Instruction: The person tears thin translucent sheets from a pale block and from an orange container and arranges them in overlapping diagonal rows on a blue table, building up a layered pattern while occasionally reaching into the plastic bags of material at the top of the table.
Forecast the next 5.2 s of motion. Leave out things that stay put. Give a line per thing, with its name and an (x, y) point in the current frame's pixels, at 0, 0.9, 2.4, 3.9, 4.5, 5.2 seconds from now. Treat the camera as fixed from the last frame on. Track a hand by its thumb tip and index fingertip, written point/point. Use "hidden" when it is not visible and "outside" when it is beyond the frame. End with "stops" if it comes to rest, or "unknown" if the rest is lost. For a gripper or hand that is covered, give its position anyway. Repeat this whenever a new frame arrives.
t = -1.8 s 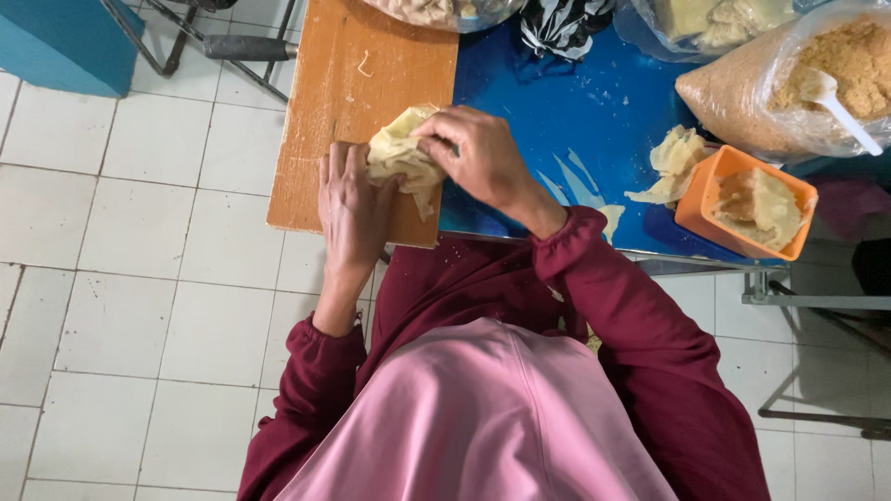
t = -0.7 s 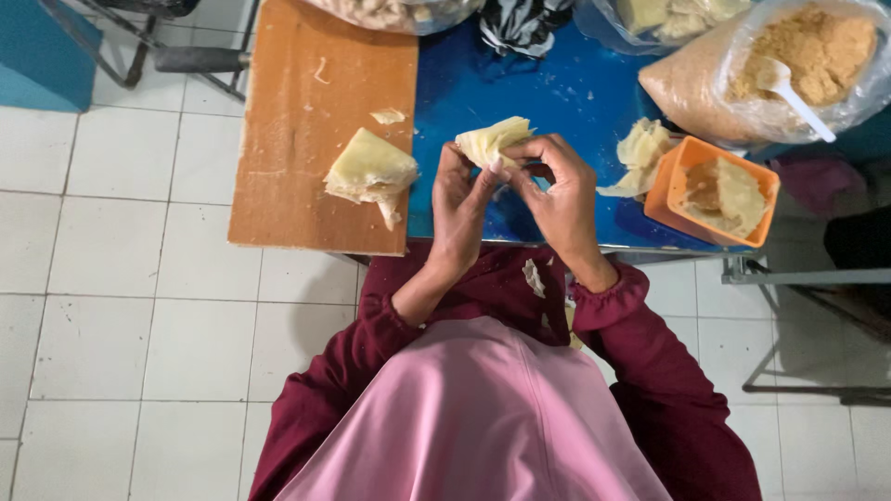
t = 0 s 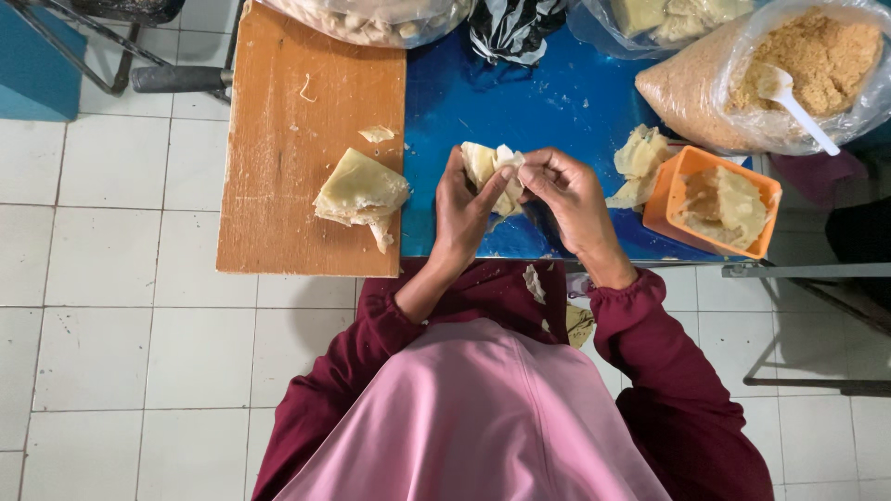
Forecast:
thin pale pastry sheet: (510, 163) (532, 122) (536, 113) (536, 113) (536, 113) hidden
thin pale pastry sheet: hidden hidden hidden (528, 159) (530, 137) hidden
left hand: (509, 169)/(488, 167) (462, 169)/(463, 152) (460, 169)/(457, 162) (484, 175)/(478, 164) (471, 173)/(463, 159) (479, 175)/(472, 164)
right hand: (528, 172)/(521, 169) (536, 140)/(531, 124) (543, 136)/(534, 126) (547, 160)/(548, 154) (538, 165)/(537, 157) (565, 134)/(568, 125)

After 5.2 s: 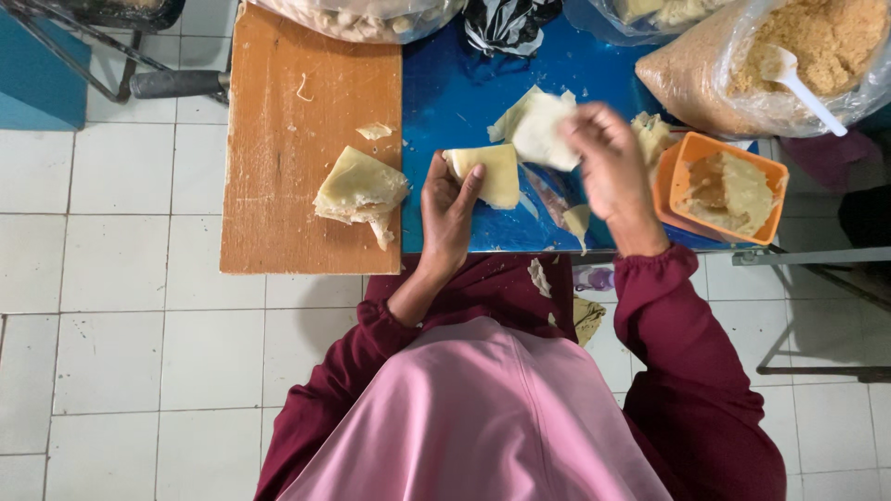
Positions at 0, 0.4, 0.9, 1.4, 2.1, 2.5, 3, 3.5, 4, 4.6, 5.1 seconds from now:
small stack of pale pastry sheets: (487, 173) (472, 156) (479, 155) (483, 160) (477, 155) (478, 154) (483, 164) (478, 165) (470, 163) (485, 173) (474, 166)
thin pale pastry sheet: hidden hidden hidden hidden hidden hidden hidden (556, 144) (532, 164) hidden hidden
thin pale pastry sheet: hidden hidden hidden hidden hidden hidden hidden hidden hidden (511, 175) (533, 168)
left hand: (480, 169)/(472, 159) (454, 164)/(452, 143) (455, 162)/(467, 153) (495, 175)/(485, 158) (470, 167)/(466, 153) (472, 169)/(470, 149) (482, 171)/(477, 166) (468, 164)/(464, 159) (467, 166)/(460, 154) (484, 169)/(482, 161) (452, 162)/(457, 154)
right hand: (566, 124)/(568, 116) (547, 158)/(543, 149) (520, 172)/(526, 151) (509, 174)/(505, 170) (542, 167)/(542, 164) (529, 183)/(530, 166) (504, 171)/(505, 168) (578, 127)/(579, 124) (538, 193)/(533, 181) (523, 170)/(526, 168) (548, 184)/(543, 176)

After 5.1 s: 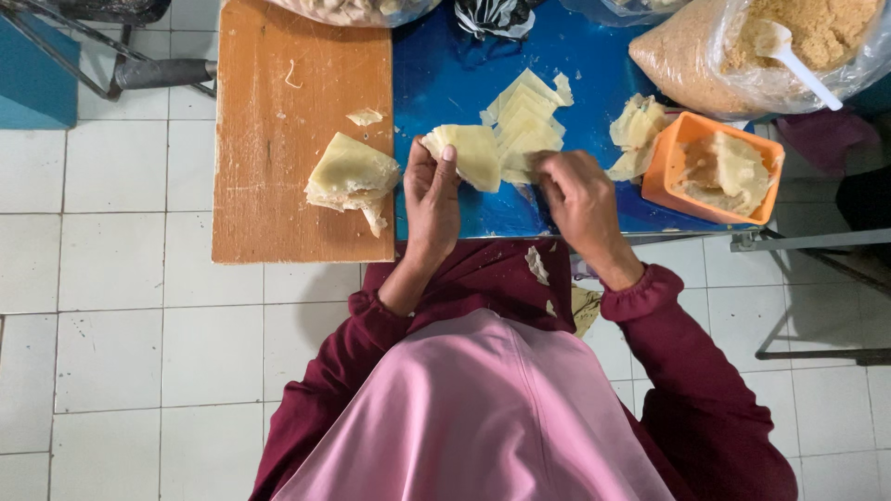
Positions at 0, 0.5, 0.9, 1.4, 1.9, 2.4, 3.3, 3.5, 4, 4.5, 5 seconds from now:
small stack of pale pastry sheets: (468, 153) (479, 152) (487, 153) (491, 119) (491, 138) (492, 158) (476, 157) (460, 156) (460, 161) (484, 165) (494, 171)
thin pale pastry sheet: hidden hidden hidden hidden hidden hidden (532, 150) (585, 133) (526, 172) hidden hidden
left hand: (446, 149)/(451, 141) (458, 152)/(462, 152) (481, 156)/(476, 153) (490, 119)/(491, 123) (496, 150)/(494, 146) (485, 153)/(492, 160) (471, 150)/(462, 149) (451, 154)/(442, 150) (455, 160)/(444, 159) (467, 165)/(468, 164) (489, 179)/(489, 175)
right hand: (543, 170)/(538, 162) (517, 182)/(523, 162) (498, 155)/(505, 150) (513, 139)/(520, 127) (504, 158)/(513, 149) (506, 160)/(509, 158) (554, 145)/(554, 146) (595, 133)/(594, 134) (532, 204)/(524, 191) (541, 163)/(532, 153) (513, 179)/(511, 171)

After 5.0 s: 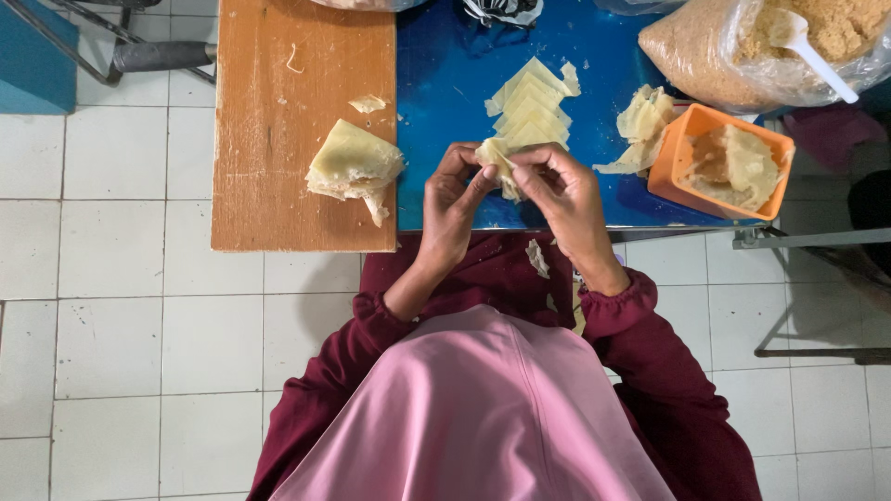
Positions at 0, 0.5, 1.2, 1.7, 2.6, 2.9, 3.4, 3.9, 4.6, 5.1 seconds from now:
small stack of pale pastry sheets: (497, 163) (470, 153) (497, 156) (495, 178) (481, 167) (494, 165) (490, 185) (491, 195) (351, 151) (351, 151)
thin pale pastry sheet: hidden hidden hidden (529, 161) (532, 189) hidden hidden hidden hidden hidden
thin pale pastry sheet: hidden hidden hidden hidden hidden hidden (513, 191) (517, 190) (525, 200) (533, 207)
left hand: (492, 170)/(492, 166) (448, 152)/(445, 151) (493, 170)/(485, 158) (494, 172)/(481, 165) (463, 167)/(459, 167) (489, 180)/(492, 180) (506, 186)/(493, 177) (498, 187)/(483, 183) (363, 145)/(352, 128) (518, 236)/(522, 211)
right hand: (517, 171)/(514, 163) (551, 169)/(546, 171) (506, 183)/(519, 162) (549, 164)/(546, 160) (534, 210)/(536, 189) (503, 187)/(517, 170) (525, 187)/(521, 184) (535, 184)/(532, 179) (544, 219)/(534, 211) (684, 181)/(680, 200)

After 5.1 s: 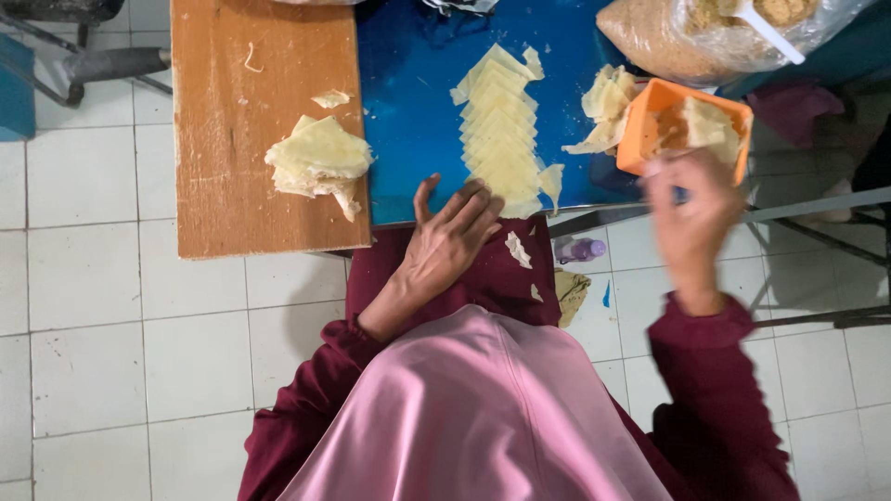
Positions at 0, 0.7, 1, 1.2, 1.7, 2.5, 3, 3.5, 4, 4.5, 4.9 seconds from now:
orange plastic container: (686, 132) (682, 136) (682, 138) (685, 138) (685, 140) (690, 159) (682, 144) (695, 161) (679, 131) stops
left hand: (496, 225)/(499, 200) (509, 223)/(507, 195) (605, 199)/(614, 125) (623, 190)/(644, 97) (637, 185)/(638, 84) (605, 179)/(661, 121) (613, 179)/(637, 94) (610, 175)/(666, 121) (619, 171)/(628, 74) (472, 211)/(485, 180) (490, 226)/(489, 188)
right hand: (653, 157)/(650, 176) (624, 194)/(653, 154) (622, 179)/(645, 167) (641, 181)/(640, 174) (645, 188)/(651, 162) (665, 237)/(656, 190) (662, 233)/(668, 180) (646, 228)/(638, 189) (662, 217)/(668, 175) (542, 200)/(518, 172) (568, 181)/(526, 153)

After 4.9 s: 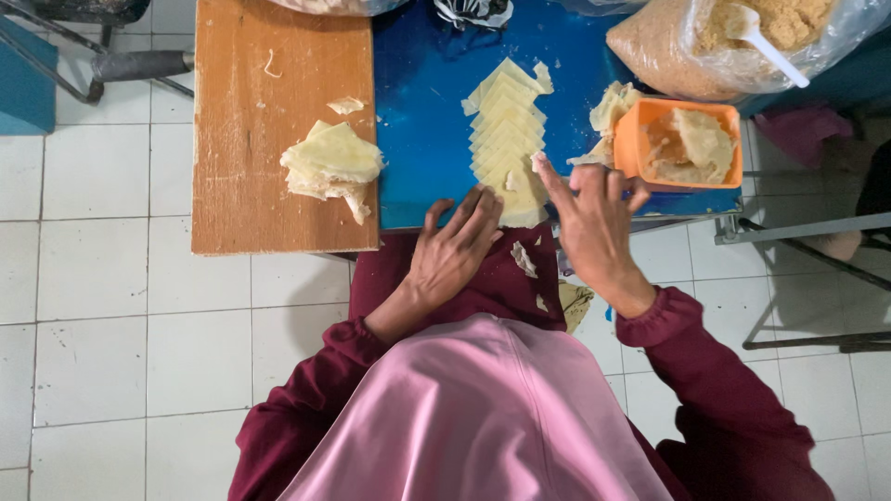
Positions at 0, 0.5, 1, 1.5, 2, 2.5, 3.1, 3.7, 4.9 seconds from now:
left hand: (496, 235)/(496, 198) (498, 222)/(488, 195) (498, 209)/(496, 160) (499, 208)/(494, 158) (497, 212)/(492, 154) (498, 211)/(492, 152) (496, 211)/(495, 152) (498, 181)/(497, 154) (501, 146)/(489, 96)
right hand: (574, 193)/(533, 164) (557, 207)/(507, 183) (568, 189)/(519, 156) (555, 176)/(519, 140) (552, 218)/(500, 191) (552, 200)/(507, 179) (573, 167)/(529, 131) (570, 153)/(537, 121) (549, 115)/(508, 85)

